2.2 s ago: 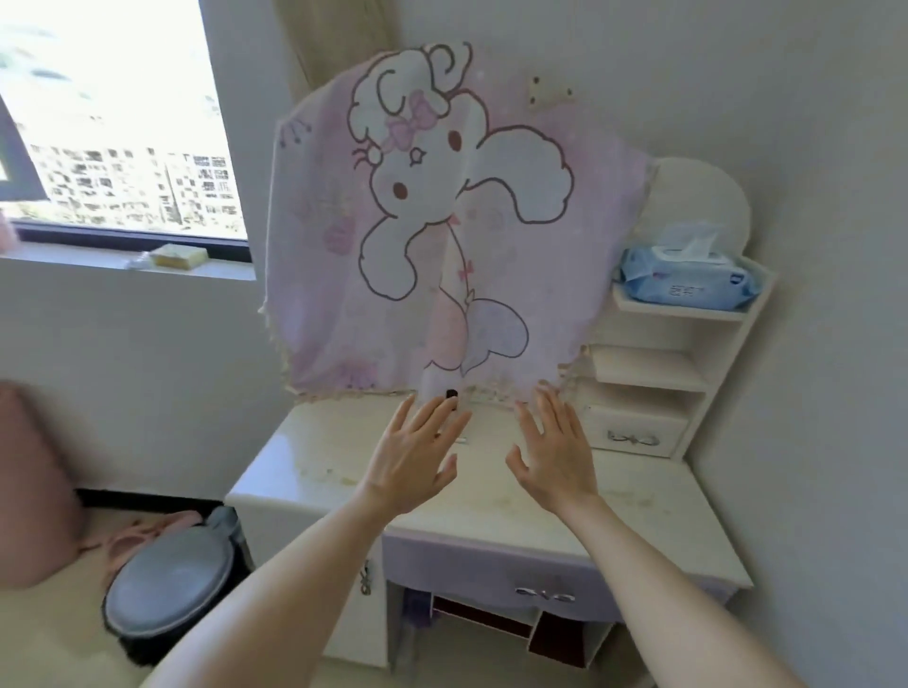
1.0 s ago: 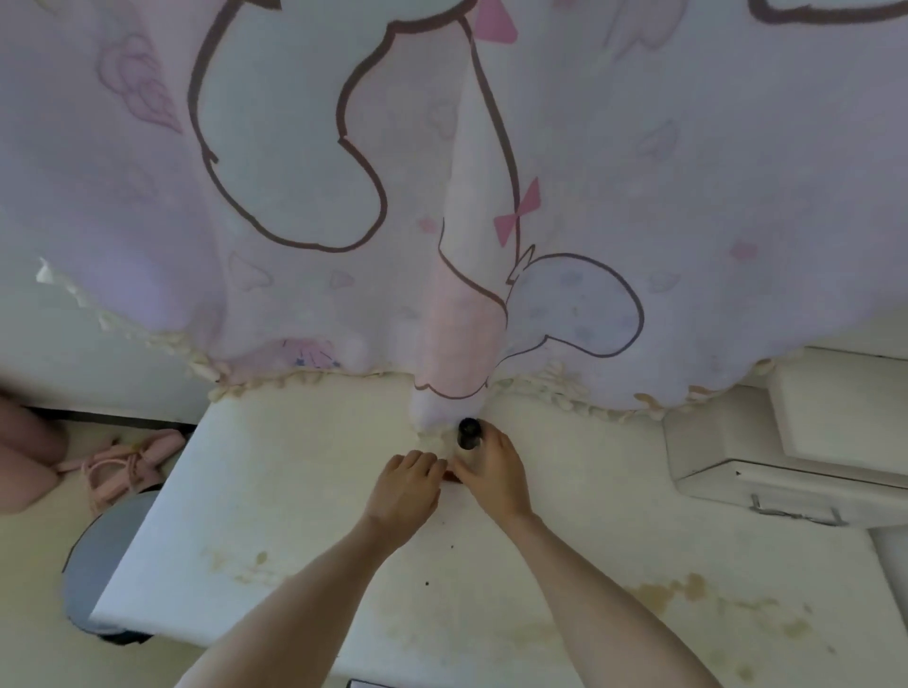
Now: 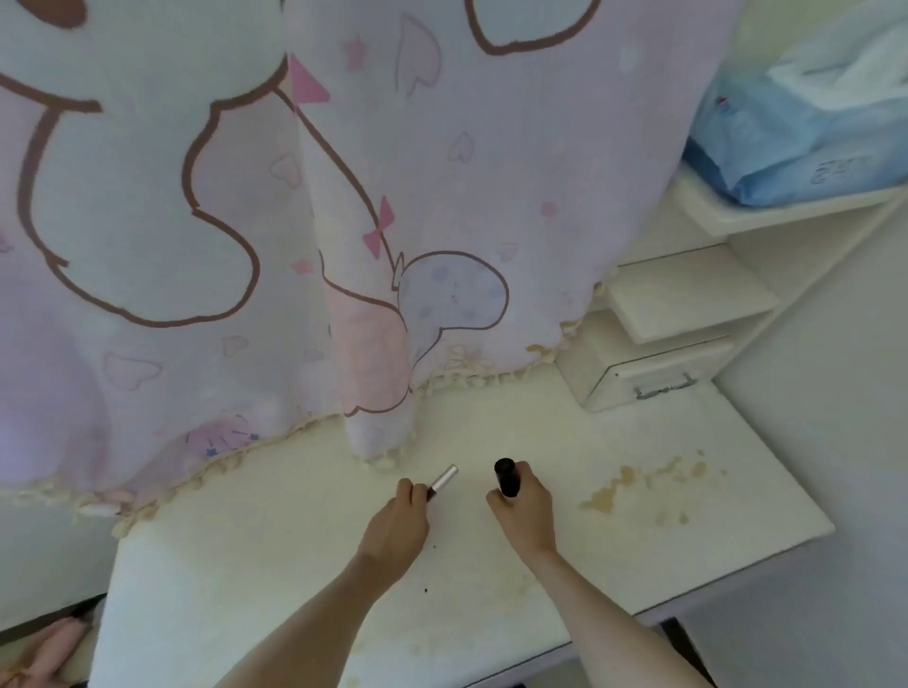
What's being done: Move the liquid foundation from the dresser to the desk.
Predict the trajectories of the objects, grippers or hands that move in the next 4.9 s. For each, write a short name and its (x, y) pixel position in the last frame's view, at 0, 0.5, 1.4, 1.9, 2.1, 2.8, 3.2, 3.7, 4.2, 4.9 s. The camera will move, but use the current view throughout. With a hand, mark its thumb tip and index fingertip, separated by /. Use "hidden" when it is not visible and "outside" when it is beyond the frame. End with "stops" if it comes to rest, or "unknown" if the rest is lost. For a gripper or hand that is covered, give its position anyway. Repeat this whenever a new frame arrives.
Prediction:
liquid foundation bottle with black cap: (508, 481) outside hidden hidden hidden hidden hidden hidden hidden hidden
dark red lip gloss tube with white cap: (437, 487) (752, 561) hidden hidden hidden hidden hidden hidden hidden hidden
left hand: (404, 549)/(412, 521) (745, 565)/(709, 538) unknown
right hand: (496, 499)/(509, 493) (820, 659)/outside unknown

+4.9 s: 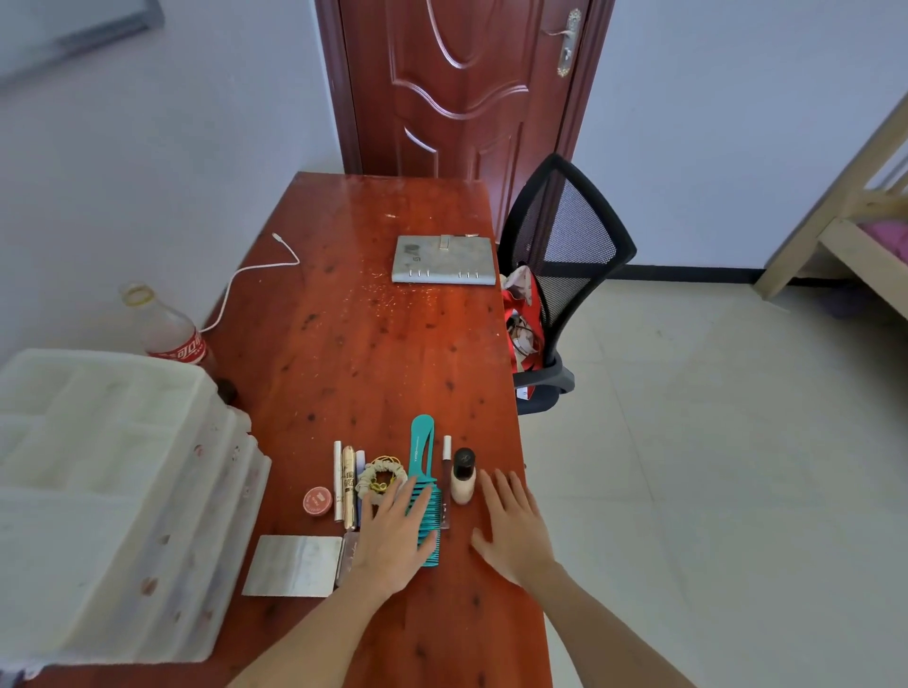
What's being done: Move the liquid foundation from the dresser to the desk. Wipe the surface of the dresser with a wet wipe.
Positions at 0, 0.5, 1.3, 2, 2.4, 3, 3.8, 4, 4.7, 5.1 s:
left hand: (430, 570)/(421, 514) (427, 588)/(417, 525) unknown
right hand: (470, 517)/(481, 465) (473, 549)/(493, 507) unknown

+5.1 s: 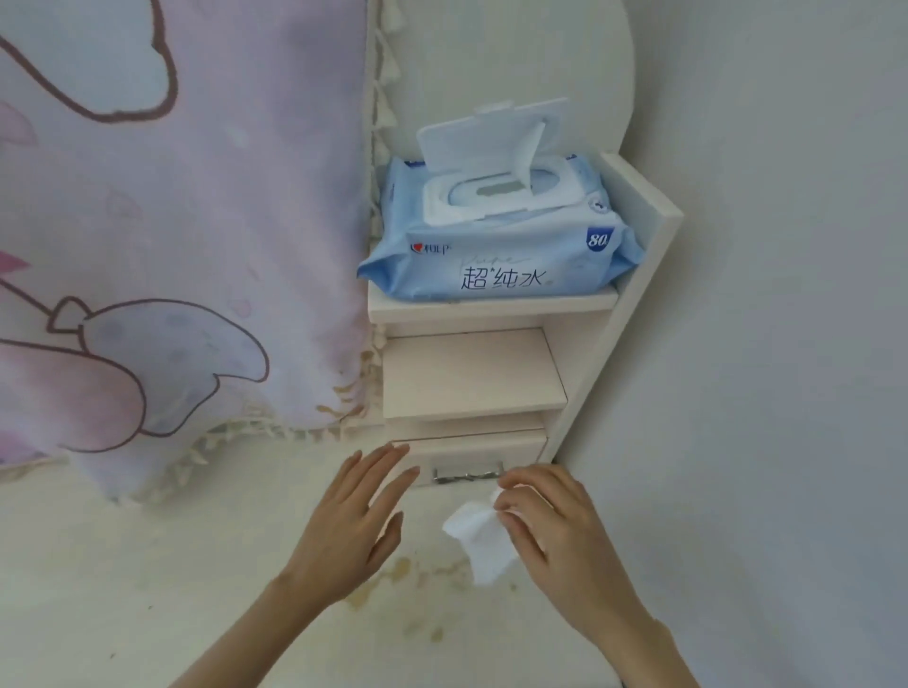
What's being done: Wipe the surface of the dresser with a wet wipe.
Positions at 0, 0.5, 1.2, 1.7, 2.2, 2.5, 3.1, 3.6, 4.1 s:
white wet wipe: (482, 536) (524, 542) (519, 621) (477, 539) (457, 558) (449, 552) (413, 605) (355, 566) (204, 646)
left hand: (400, 507)/(414, 465) (373, 605)/(367, 578) (382, 686)/(375, 629) (384, 682)/(375, 636) (380, 677)/(371, 639) outside/(325, 670) outside/(323, 676) outside/(295, 681) outside
right hand: (505, 505)/(499, 508) (554, 553)/(547, 538) (502, 587)/(526, 565) (467, 551)/(478, 518) (444, 570)/(450, 543) (439, 563)/(459, 538) (417, 661)/(399, 607) (363, 632)/(349, 583) outside/(208, 664)

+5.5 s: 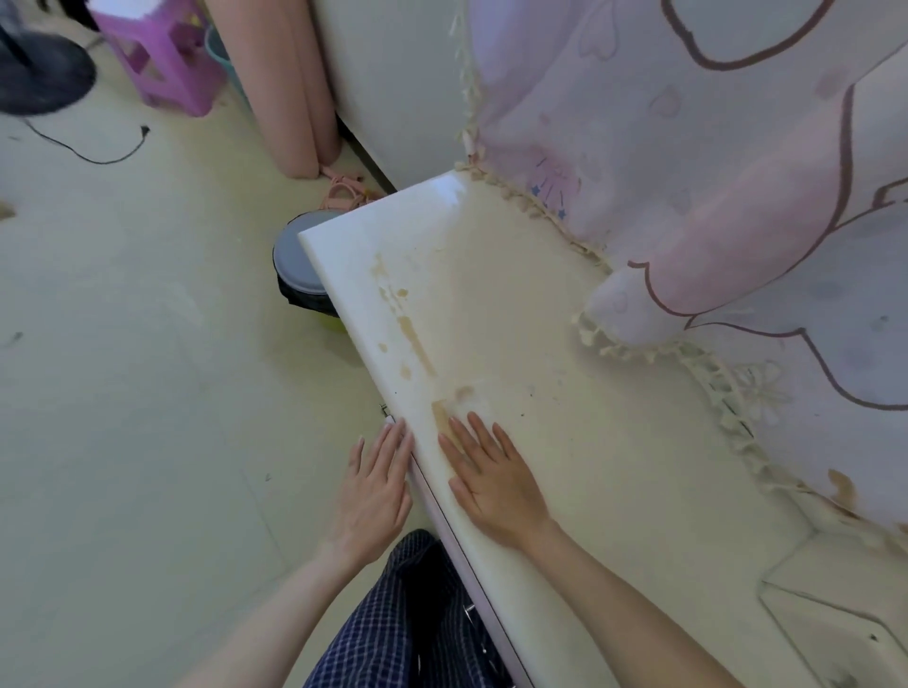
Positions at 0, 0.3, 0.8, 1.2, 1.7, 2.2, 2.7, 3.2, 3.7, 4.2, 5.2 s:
white wet wipe: (457, 414) (422, 350) (392, 321) (392, 287) (377, 248) (405, 178) (464, 286) (432, 310) (367, 263) (366, 271) (171, 193)
left hand: (402, 478)/(403, 431) (386, 462)/(382, 417) (341, 352)/(340, 324) (328, 327)/(343, 307) (324, 330)/(345, 306) (325, 313)/(347, 289) (323, 259)/(341, 252) (295, 260)/(329, 249) (284, 259)/(323, 253) (273, 251)/(306, 253) (118, 168)/(155, 167)
right hand: (452, 469)/(443, 430) (428, 389)/(421, 370) (392, 366)/(390, 336) (364, 327)/(374, 304) (360, 285)/(360, 262) (376, 199)/(385, 190) (426, 306)/(451, 293) (394, 297)/(431, 311) (318, 270)/(374, 262) (316, 322)/(343, 288) (163, 202)/(172, 197)

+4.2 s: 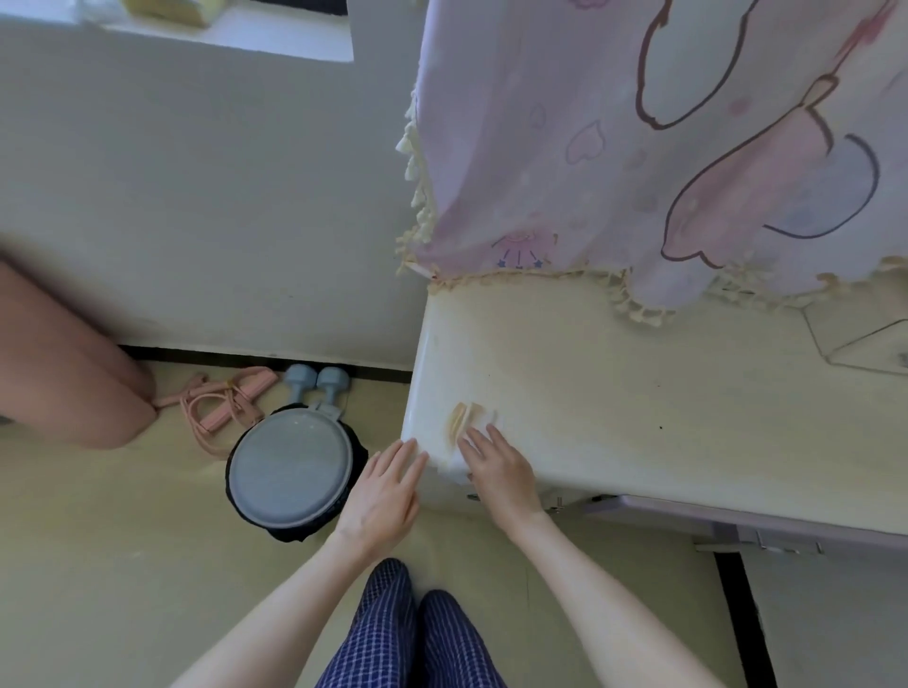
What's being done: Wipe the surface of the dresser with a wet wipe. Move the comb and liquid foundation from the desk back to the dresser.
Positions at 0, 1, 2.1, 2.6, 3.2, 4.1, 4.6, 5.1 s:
white wet wipe: (468, 428) (216, 567) (228, 570) (271, 563) (269, 559) hidden hidden hidden
round gray trash can lid: (289, 468) (289, 468) (289, 468) (289, 468) (275, 471) (252, 474) (243, 471) (243, 471)
left hand: (410, 494)/(415, 467) (105, 618)/(142, 568) (161, 544)/(189, 517) (243, 520)/(263, 503) (238, 521)/(272, 494) (241, 504)/(262, 490) (231, 526)/(256, 502) (160, 571)/(214, 531)
right hand: (480, 506)/(468, 459) (222, 583)/(222, 568) (229, 582)/(228, 577) (274, 570)/(271, 568) (270, 567)/(268, 563) (298, 549)/(291, 534) (289, 579)/(284, 563) (194, 613)/(246, 587)

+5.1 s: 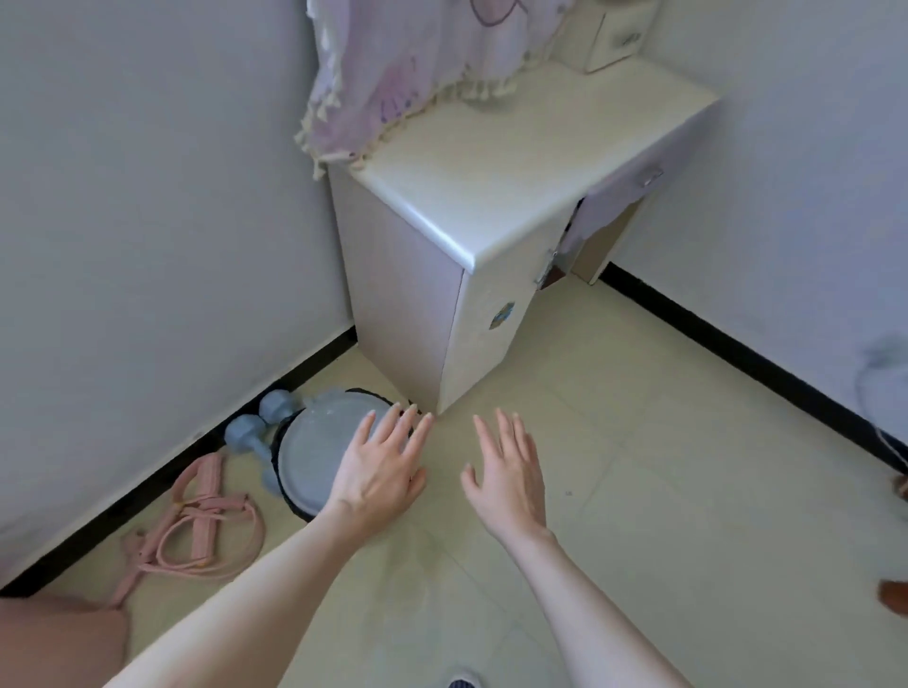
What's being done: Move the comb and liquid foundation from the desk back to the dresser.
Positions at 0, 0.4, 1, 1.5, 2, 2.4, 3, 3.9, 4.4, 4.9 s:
left hand: (421, 469)/(415, 427) (726, 466)/(686, 393) outside outside outside outside outside outside outside outside
right hand: (471, 469)/(479, 424) (804, 428)/(872, 359) unknown

